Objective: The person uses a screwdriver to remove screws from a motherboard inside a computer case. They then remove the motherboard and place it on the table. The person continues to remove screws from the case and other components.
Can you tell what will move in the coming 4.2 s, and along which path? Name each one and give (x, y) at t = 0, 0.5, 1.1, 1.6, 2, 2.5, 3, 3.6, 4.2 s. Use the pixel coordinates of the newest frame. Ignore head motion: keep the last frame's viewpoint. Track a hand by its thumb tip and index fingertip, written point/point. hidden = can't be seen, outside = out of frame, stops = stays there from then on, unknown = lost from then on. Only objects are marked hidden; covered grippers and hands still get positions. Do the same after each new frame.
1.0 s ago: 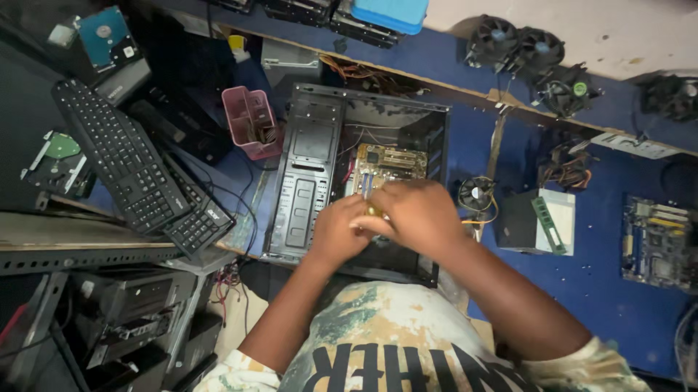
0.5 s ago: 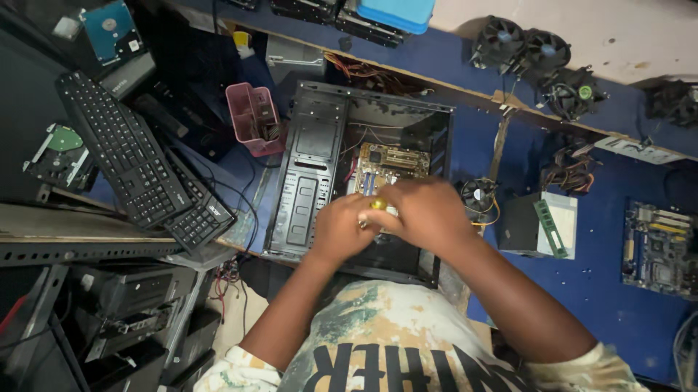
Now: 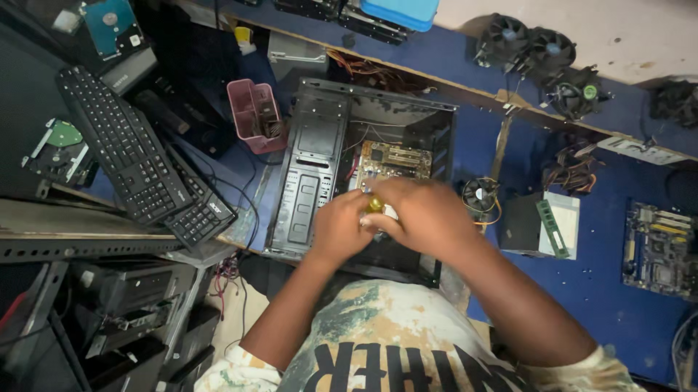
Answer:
right hand: (365, 222)/(379, 203) (381, 228)/(369, 200) (363, 222)/(381, 205) (365, 215)/(394, 204) (367, 223)/(383, 207) (377, 208)/(402, 203) (369, 214)/(385, 200) (362, 218)/(389, 203) (361, 212)/(375, 203)

